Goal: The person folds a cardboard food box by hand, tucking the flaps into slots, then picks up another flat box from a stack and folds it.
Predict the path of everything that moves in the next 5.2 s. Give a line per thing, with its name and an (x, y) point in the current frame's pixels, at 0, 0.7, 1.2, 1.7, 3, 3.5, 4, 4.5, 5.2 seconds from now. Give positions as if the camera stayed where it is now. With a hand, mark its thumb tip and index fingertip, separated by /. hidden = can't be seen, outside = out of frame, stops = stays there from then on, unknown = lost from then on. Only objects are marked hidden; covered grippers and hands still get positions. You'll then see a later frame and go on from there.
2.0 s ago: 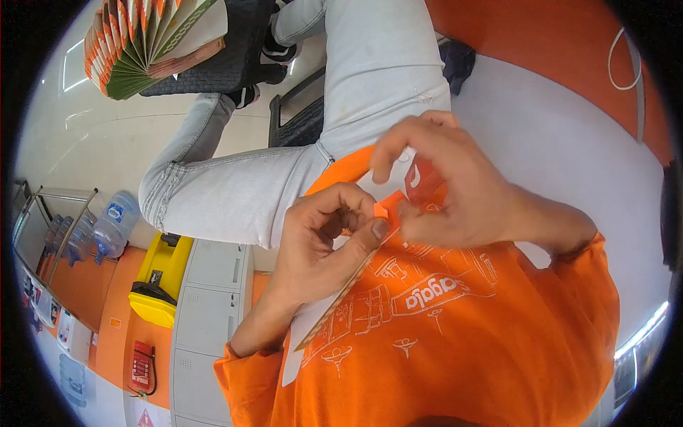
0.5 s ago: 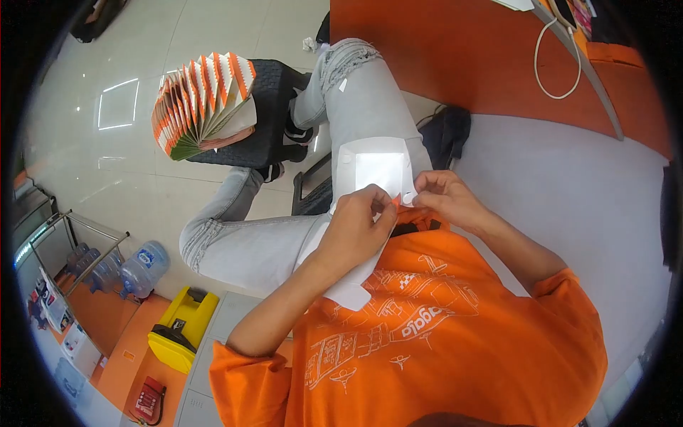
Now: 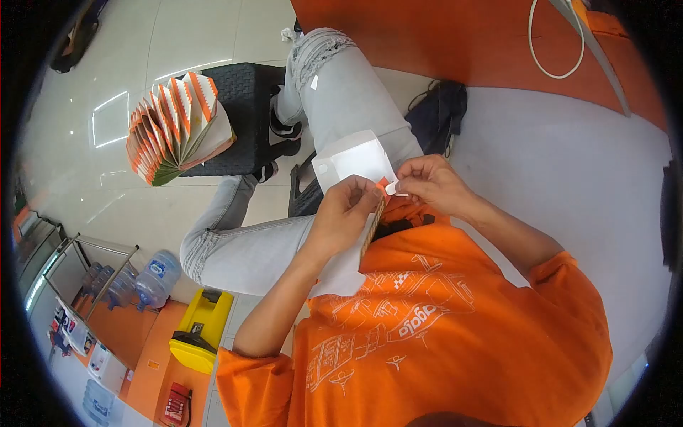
printed cardboard food box: (354, 208) (357, 210) (366, 217) (366, 217) (356, 227) (358, 222) (313, 204) (298, 140) (360, 211)
left hand: (379, 191)/(379, 197) (383, 192)/(382, 194) (386, 194)/(385, 186) (386, 187)/(385, 183) (369, 197)/(373, 197) (363, 208)/(363, 194) (266, 179)/(265, 190) (246, 165)/(250, 170) (330, 224)/(320, 208)
right hand: (397, 189)/(401, 193) (396, 189)/(400, 194) (393, 193)/(394, 190) (390, 185)/(399, 182) (378, 196)/(382, 189) (386, 196)/(390, 181) (345, 174)/(356, 159) (309, 245)/(291, 201) (403, 194)/(401, 182)

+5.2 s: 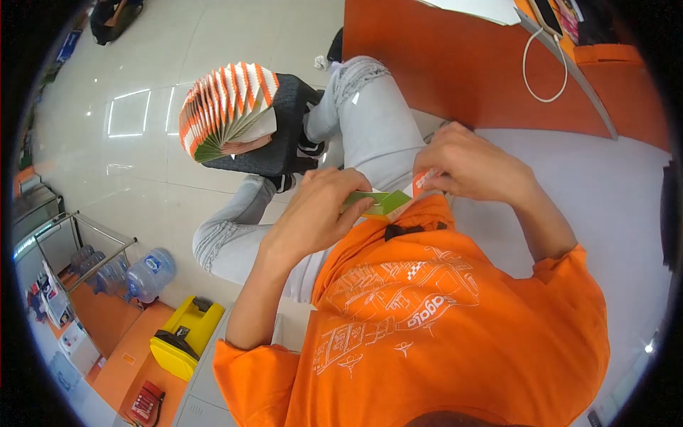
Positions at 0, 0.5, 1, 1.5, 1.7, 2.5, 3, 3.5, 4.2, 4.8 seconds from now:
printed cardboard food box: (395, 197) (379, 178) (374, 195) (377, 184) (379, 183) (333, 202) (329, 215) (327, 217) (317, 211) (389, 157)
left hand: (368, 206)/(361, 191) (372, 217)/(365, 217) (387, 244)/(385, 239) (379, 257)/(383, 245) (384, 250)/(388, 241) (368, 211)/(367, 201) (373, 214)/(368, 202) (365, 217)/(359, 205) (371, 206)/(369, 198) (377, 224)/(362, 200)
right hand: (431, 186)/(429, 177) (392, 220)/(396, 198) (404, 221)/(390, 200) (414, 218)/(410, 209) (407, 212)/(403, 205) (388, 235)/(398, 223) (401, 199)/(402, 194) (401, 201)/(405, 194) (393, 197)/(391, 187) (408, 158)/(410, 149)

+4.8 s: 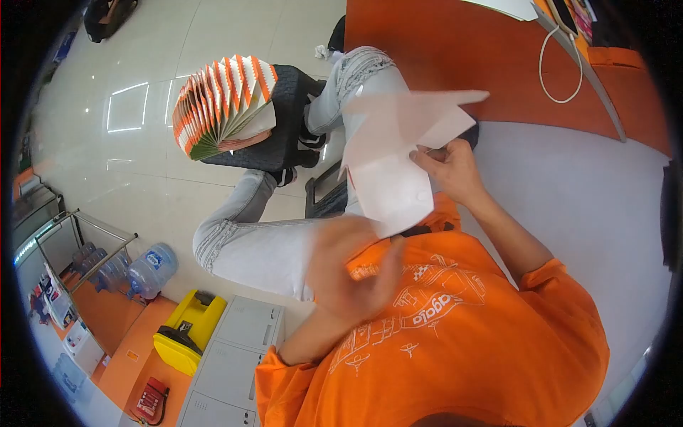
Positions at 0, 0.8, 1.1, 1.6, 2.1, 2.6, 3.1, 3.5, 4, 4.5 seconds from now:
printed cardboard food box: (395, 155) (368, 225) (381, 211) (392, 162) (393, 152) (400, 148) (407, 143) (402, 134) (406, 133) (396, 130)
left hand: (386, 236)/(371, 213) (336, 178)/(331, 170) (335, 175)/(335, 175) (355, 186)/(352, 176) (369, 178)/(355, 180) (380, 175)/(365, 176) (382, 175)/(366, 179) (384, 170)/(366, 179) (376, 171)/(365, 173) (370, 192)/(366, 180)
right hand: (415, 156)/(417, 146) (405, 176)/(392, 166) (392, 176)/(383, 159) (383, 183)/(398, 146) (391, 191)/(402, 145) (401, 175)/(431, 126) (404, 183)/(426, 144) (405, 173)/(427, 121) (401, 180)/(418, 152) (403, 179)/(421, 151)

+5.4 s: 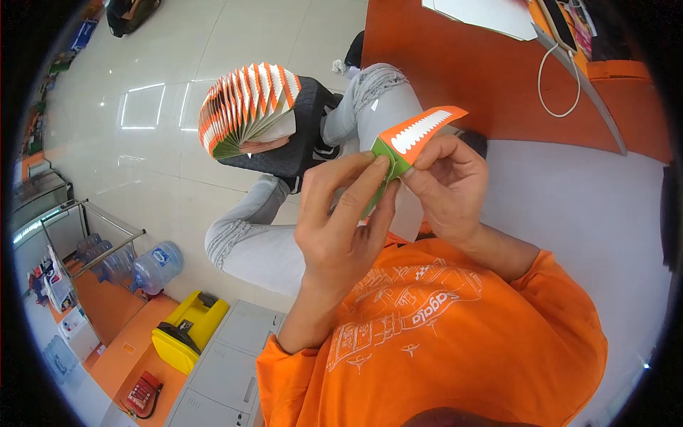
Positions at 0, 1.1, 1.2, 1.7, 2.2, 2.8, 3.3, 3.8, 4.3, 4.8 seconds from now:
printed cardboard food box: (406, 160) (393, 189) (372, 193) (359, 196) (365, 213) (350, 196) (347, 194) (352, 209) (355, 217) (347, 207)
left hand: (386, 183)/(381, 158) (342, 159)/(339, 150) (306, 155)/(294, 148) (315, 185)/(327, 190) (357, 185)/(349, 182) (365, 191)/(360, 181) (368, 197)/(370, 186) (373, 202)/(371, 188) (379, 201)/(375, 189) (377, 201)/(371, 184)
right hand: (408, 173)/(418, 161) (365, 176)/(362, 166) (393, 211)/(393, 199) (399, 170)/(402, 160) (394, 178)/(389, 173) (379, 183)/(381, 177) (381, 195)/(386, 190) (387, 194)/(396, 191) (388, 194)/(400, 192) (388, 202)/(384, 193)

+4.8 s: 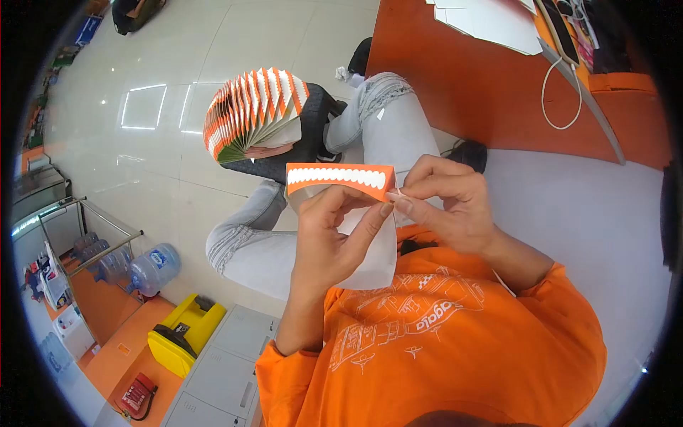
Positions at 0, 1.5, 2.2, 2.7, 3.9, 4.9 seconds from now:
printed cardboard food box: (357, 213) (380, 218) (355, 208) (380, 132) (278, 81) hidden
left hand: (387, 209)/(382, 191) (322, 154)/(323, 152) (309, 154)/(319, 137) (353, 94)/(341, 116) (198, 129)/(218, 123) (208, 127)/(220, 115)
right hand: (399, 210)/(395, 201) (377, 174)/(384, 154) (371, 146)/(369, 152) (382, 134)/(396, 93) (254, 144)/(243, 119) (260, 156)/(249, 108)

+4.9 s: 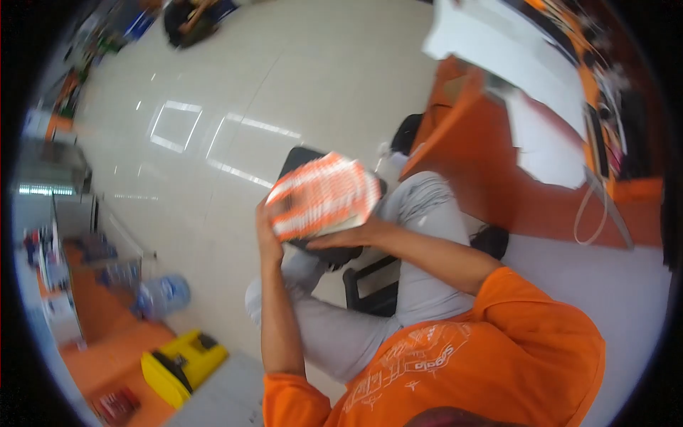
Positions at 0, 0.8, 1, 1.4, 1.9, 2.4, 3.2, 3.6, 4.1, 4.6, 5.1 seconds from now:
nested stack of folded orange-and-white boxes: (322, 197) (314, 199) (314, 199) (307, 197) (318, 200) stops
flat unfolded cardboard food box: (507, 48) (507, 48) (507, 48) (507, 48) (507, 48) (507, 48) (508, 61) (506, 54) (551, 41) (592, 34) outside
left hand: (265, 206)/(275, 193) (253, 208)/(258, 195) (265, 198)/(258, 187) (278, 194)/(274, 179) (289, 207)/(267, 191) (272, 209)/(251, 189) (235, 316)/(226, 301) (234, 287)/(224, 272) unknown
right hand: (317, 249)/(309, 196) (354, 235)/(365, 167) (363, 196)/(364, 165) (349, 194)/(356, 163) (353, 194)/(349, 163) (595, 124)/(594, 104) (570, 134)/(563, 119) (577, 138)/(573, 126) unknown

